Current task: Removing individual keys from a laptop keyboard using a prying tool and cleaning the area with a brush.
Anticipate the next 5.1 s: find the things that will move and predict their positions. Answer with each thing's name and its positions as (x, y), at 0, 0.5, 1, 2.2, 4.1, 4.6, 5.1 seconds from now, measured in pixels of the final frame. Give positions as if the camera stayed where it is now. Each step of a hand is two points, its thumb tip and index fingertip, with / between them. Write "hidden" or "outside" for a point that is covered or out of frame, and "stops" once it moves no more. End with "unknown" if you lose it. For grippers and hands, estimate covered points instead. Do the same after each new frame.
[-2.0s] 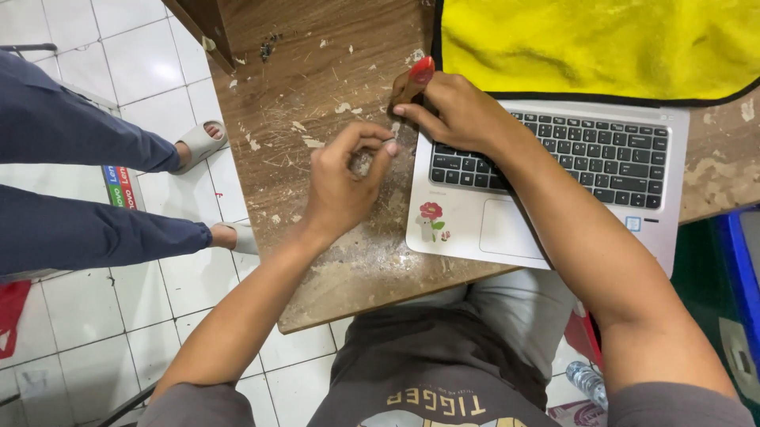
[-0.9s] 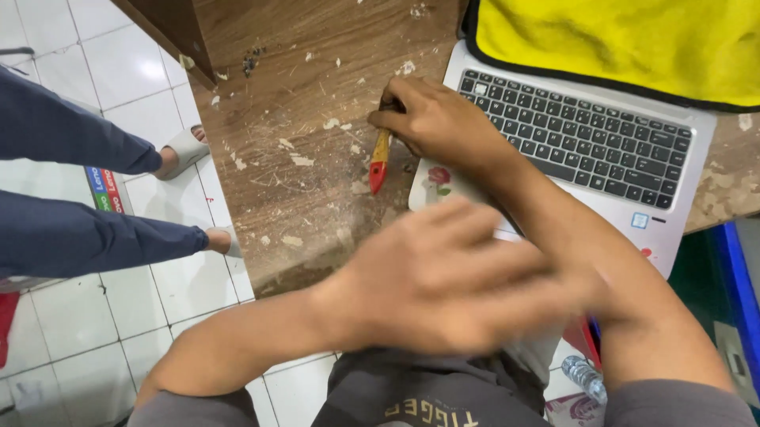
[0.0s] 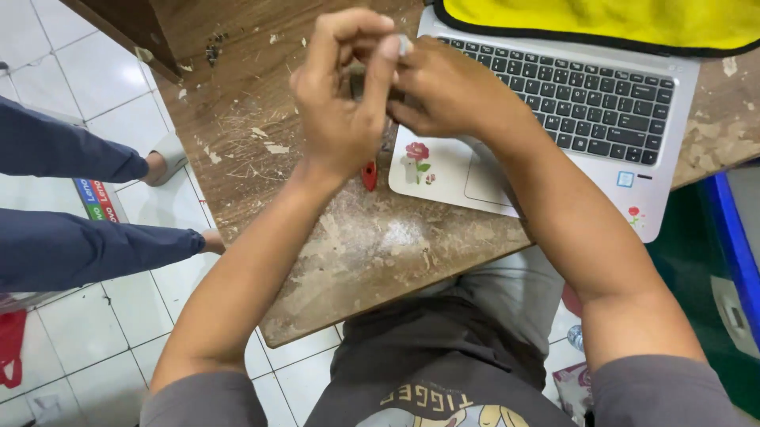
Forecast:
small black keycap with pale underside: (404, 45) (424, 10) (441, 33) (453, 53) hidden hidden hidden
left hand: (395, 46)/(390, 34) (418, 0)/outside (438, 27)/(442, 3) (443, 69)/(442, 57) unknown
right hand: (387, 99)/(382, 84) (416, 32)/outside (443, 41)/(448, 27) (457, 65)/(453, 59) (454, 66)/(461, 60) stops

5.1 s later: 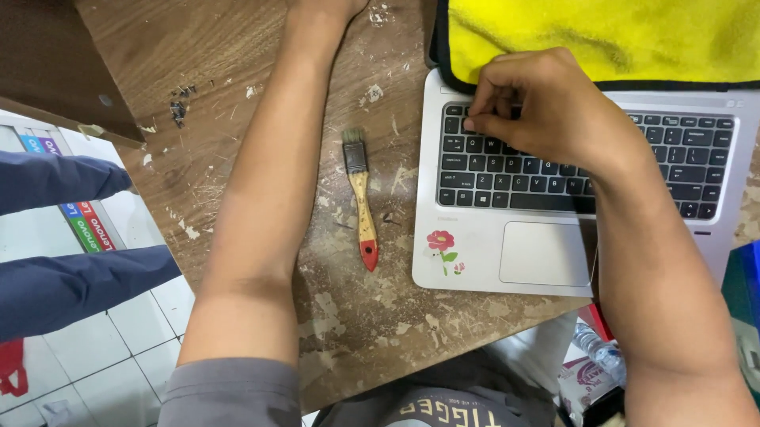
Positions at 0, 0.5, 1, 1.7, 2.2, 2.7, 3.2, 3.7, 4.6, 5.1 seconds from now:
small black keycap with pale underside: hidden hidden hidden (461, 113) (461, 116) (463, 118) (462, 123) stops
left hand: (375, 99)/(374, 103) (414, 17)/(418, 25) (404, 20)/(413, 30) (454, 114)/(422, 108) (462, 130)/(421, 108) (463, 129)/(427, 107) (447, 130)/(429, 108) (448, 123)/(429, 107) (449, 110)/(428, 108) (433, 100)/(426, 100)
right hand: (466, 130)/(476, 126) (465, 130)/(476, 126) (466, 126)/(473, 124) (460, 126)/(469, 118) (461, 125)/(470, 116) (471, 120)/(474, 120) (463, 123)/(475, 120) (460, 120)/(478, 122) (461, 106)/(479, 103) (445, 130)/(453, 134)

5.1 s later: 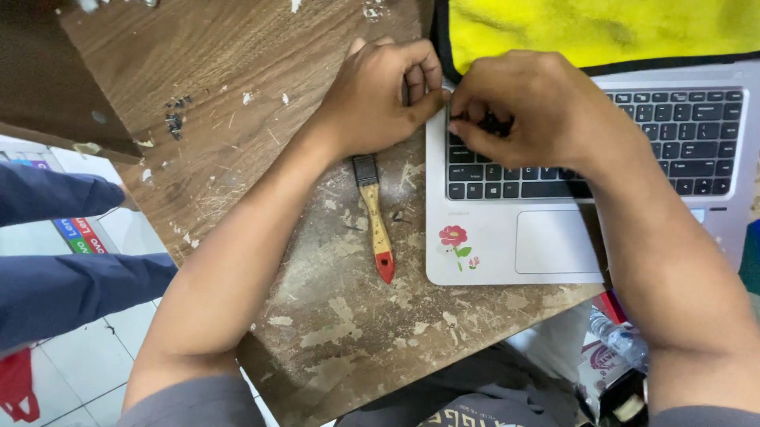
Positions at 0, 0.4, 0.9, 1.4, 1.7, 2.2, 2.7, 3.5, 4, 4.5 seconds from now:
wooden brush with red handle tip: (374, 210) (366, 237) (468, 140) (473, 127) (482, 92) (519, 68) (557, 48) (518, 118) (514, 187) (514, 187)
left hand: (440, 94)/(433, 94) (431, 61)/(417, 57) (422, 40)/(408, 37) (420, 46)/(409, 40) (429, 57)/(419, 57) (443, 69)/(426, 53) (469, 105)/(424, 11) (484, 114)/outside (506, 140)/(502, 106) (485, 106)/(490, 104)
right hand: (455, 124)/(464, 127) (411, 192)/(357, 208) (457, 145)/(444, 143) (441, 141)/(433, 137) (455, 115)/(451, 114) (479, 102)/(484, 96) (506, 87)/(514, 85) (528, 143)/(541, 146) (528, 122)/(550, 113) (515, 136)/(509, 91)

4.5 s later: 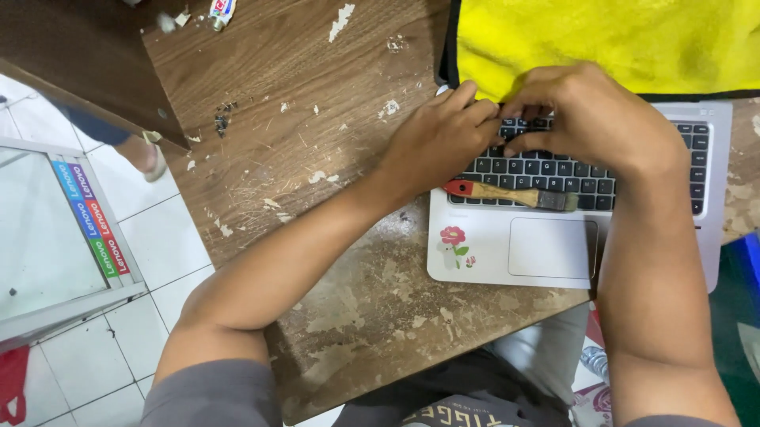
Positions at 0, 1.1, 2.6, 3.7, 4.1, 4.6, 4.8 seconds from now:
small black keycap with pale underside: hidden hidden (506, 139) (493, 147) (482, 151) (534, 127) (533, 147)
left hand: (486, 125)/(490, 124) (476, 123)/(475, 132) (488, 138)/(491, 123) (487, 127)/(484, 120) (475, 149)/(476, 139) (477, 150)/(484, 130) (477, 150)/(486, 133)
right hand: (510, 151)/(505, 114) (503, 148)/(502, 121) (495, 140)/(500, 121) (497, 131)/(501, 125) (486, 135)/(493, 132) (529, 98)/(536, 94) (524, 121)/(538, 115)

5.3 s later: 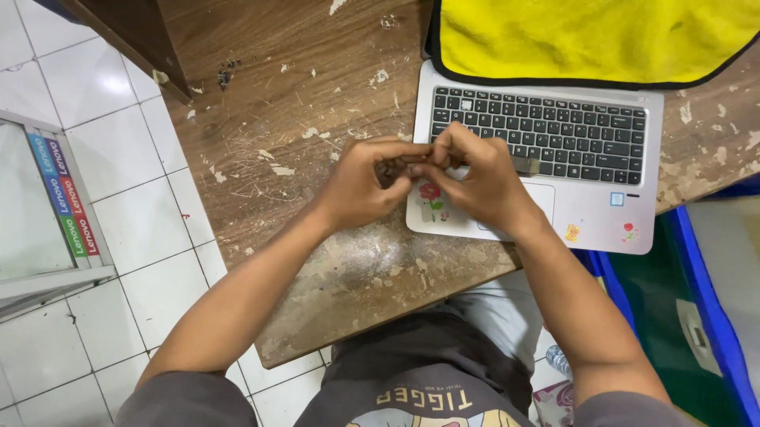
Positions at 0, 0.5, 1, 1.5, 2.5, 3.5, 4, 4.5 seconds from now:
wooden brush with red handle tip: (513, 165) (484, 133) (494, 69) (485, 75) (470, 68) (367, 147) (374, 148) (379, 140)
small black keycap with pale underside: (425, 155) (385, 171) (365, 171) (365, 171) (364, 172) (364, 172) (367, 173) (361, 170)
left hand: (412, 179)/(435, 157) (370, 182)/(378, 167) (368, 183)/(366, 158) (368, 186)/(365, 160) (366, 183)/(364, 165) (366, 187)/(353, 185) (361, 186)/(353, 182) (357, 177)/(356, 167)
right hand: (418, 172)/(436, 167) (496, 142)/(495, 130) (476, 83)/(482, 77) (469, 86)/(475, 84) (443, 82)/(453, 84) (364, 167)/(375, 162) (368, 163)/(381, 158) (364, 161)/(371, 152)

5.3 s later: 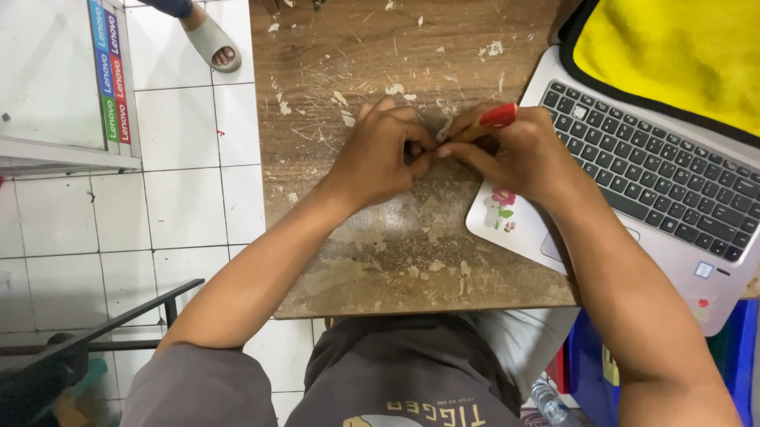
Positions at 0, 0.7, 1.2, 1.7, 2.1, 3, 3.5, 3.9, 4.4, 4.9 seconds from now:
wooden brush with red handle tip: (473, 130) (499, 115) (470, 131) (484, 120) (481, 128) (484, 130) (487, 127) (470, 139) (471, 142) (471, 131)
small black keycap with pale underside: (432, 152) (440, 154) (436, 155) (445, 154) (443, 158) (445, 161) (445, 159) (437, 164) (436, 162) (444, 160)
left hand: (428, 160)/(431, 155) (423, 161)/(430, 151) (431, 174)/(427, 165) (439, 174)/(429, 161) (438, 172)/(436, 158) (435, 171)/(439, 160) (433, 169)/(435, 157) (446, 166)/(434, 165) stops
right hand: (442, 147)/(452, 146) (443, 138)/(455, 130) (442, 156)/(448, 151) (447, 143)/(458, 138) (443, 154)/(453, 149) (449, 142)/(463, 143) (446, 151)/(454, 139) (440, 168)/(444, 153) (441, 169)/(447, 154) (443, 153)/(451, 145)

